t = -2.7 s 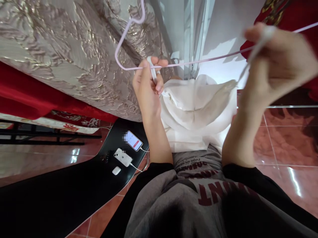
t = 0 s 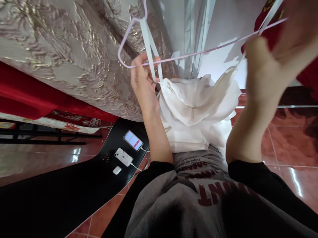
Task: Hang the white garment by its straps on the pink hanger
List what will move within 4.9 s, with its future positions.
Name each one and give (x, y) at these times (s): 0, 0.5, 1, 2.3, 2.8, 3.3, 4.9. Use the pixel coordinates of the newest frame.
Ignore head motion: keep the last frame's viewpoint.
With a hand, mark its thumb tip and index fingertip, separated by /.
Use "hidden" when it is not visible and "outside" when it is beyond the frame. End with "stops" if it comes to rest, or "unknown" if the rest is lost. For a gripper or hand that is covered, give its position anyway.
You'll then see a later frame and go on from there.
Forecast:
pink clothes hanger: (204, 52) (215, 56) (218, 54) (202, 61) (217, 56) (210, 55) (207, 58)
white strappy garment: (193, 114) (192, 114) (195, 114) (193, 114) (200, 115) (190, 117) (187, 114)
left hand: (134, 61)/(145, 59) (132, 71)/(152, 81) (67, 60)/(119, 23) (137, 60)/(151, 63) (141, 58)/(153, 60) (116, 72)/(118, 64) (124, 55)/(115, 47)

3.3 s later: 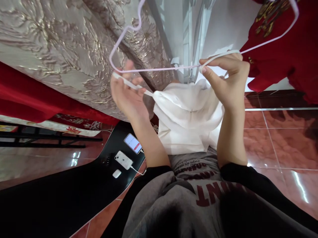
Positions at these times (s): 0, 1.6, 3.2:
left hand: (121, 79)/(123, 71) (129, 63)/(121, 56) (136, 66)/(146, 69)
right hand: (201, 76)/(202, 70) (200, 79)/(199, 77) (236, 52)/(243, 34)

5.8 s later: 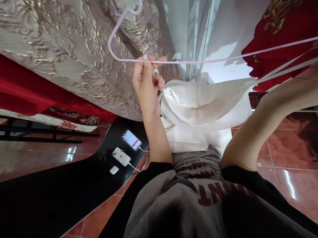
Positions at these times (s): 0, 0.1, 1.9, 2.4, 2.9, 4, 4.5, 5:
pink clothes hanger: (216, 59) (216, 60) (213, 58) (209, 64) (208, 63) (212, 62) (203, 61) (197, 65)
white strappy garment: (201, 114) (199, 114) (194, 113) (199, 112) (196, 113) (188, 114) (194, 114) (193, 112)
left hand: (146, 62)/(154, 62) (150, 63)/(157, 63) (135, 59)/(147, 61) (129, 55)/(143, 61) (132, 56)/(146, 62) (134, 61)/(141, 50) (147, 57)/(159, 62) (143, 58)/(154, 64)

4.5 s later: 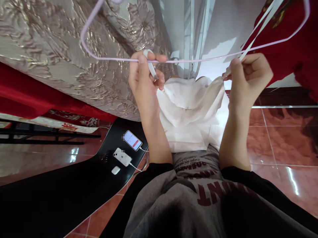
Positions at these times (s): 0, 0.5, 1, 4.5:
pink clothes hanger: (199, 59) (193, 63) (206, 60) (204, 62)
white strappy garment: (191, 114) (191, 112) (198, 112) (183, 112)
left hand: (141, 57)/(153, 61) (137, 58)/(149, 63) (144, 57)/(157, 63) (106, 74)/(82, 47)

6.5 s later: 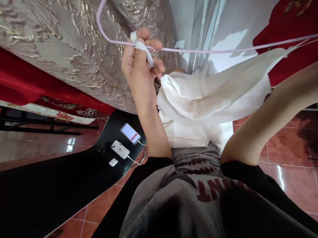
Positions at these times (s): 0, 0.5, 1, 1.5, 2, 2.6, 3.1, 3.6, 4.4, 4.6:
pink clothes hanger: (219, 51) (216, 53) (219, 48) (233, 47) (238, 48) (222, 45) (215, 51) (224, 44) (225, 48) (226, 47)
white strappy garment: (204, 106) (203, 107) (200, 110) (192, 109) (191, 108) (196, 109) (196, 108) (196, 107) (193, 106) (191, 108)
left hand: (139, 43)/(148, 38) (135, 43)/(149, 35) (150, 48)/(157, 41) (113, 47)/(107, 32) outside (125, 32)/(138, 43) (127, 36)/(141, 44) (135, 40)/(150, 45) unknown

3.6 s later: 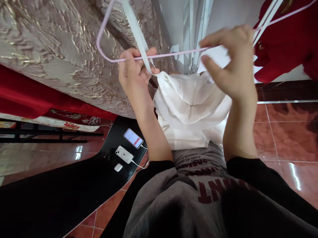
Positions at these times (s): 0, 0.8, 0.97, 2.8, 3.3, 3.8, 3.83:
pink clothes hanger: (209, 48) (210, 52) (210, 51) (207, 56) (207, 57) (206, 51) (207, 51)
white strappy garment: (190, 109) (186, 109) (185, 110) (199, 109) (198, 109) (192, 111) (192, 111)
right hand: (208, 54)/(205, 41) (210, 67)/(199, 55) (206, 68)/(197, 54) unknown

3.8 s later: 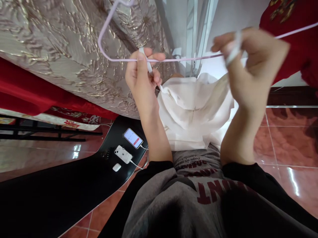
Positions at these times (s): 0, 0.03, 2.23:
left hand: (140, 55)/(152, 56) (140, 55)/(151, 56) (118, 49)/(135, 60)
right hand: (234, 50)/(218, 47) (222, 56)/(212, 50) unknown

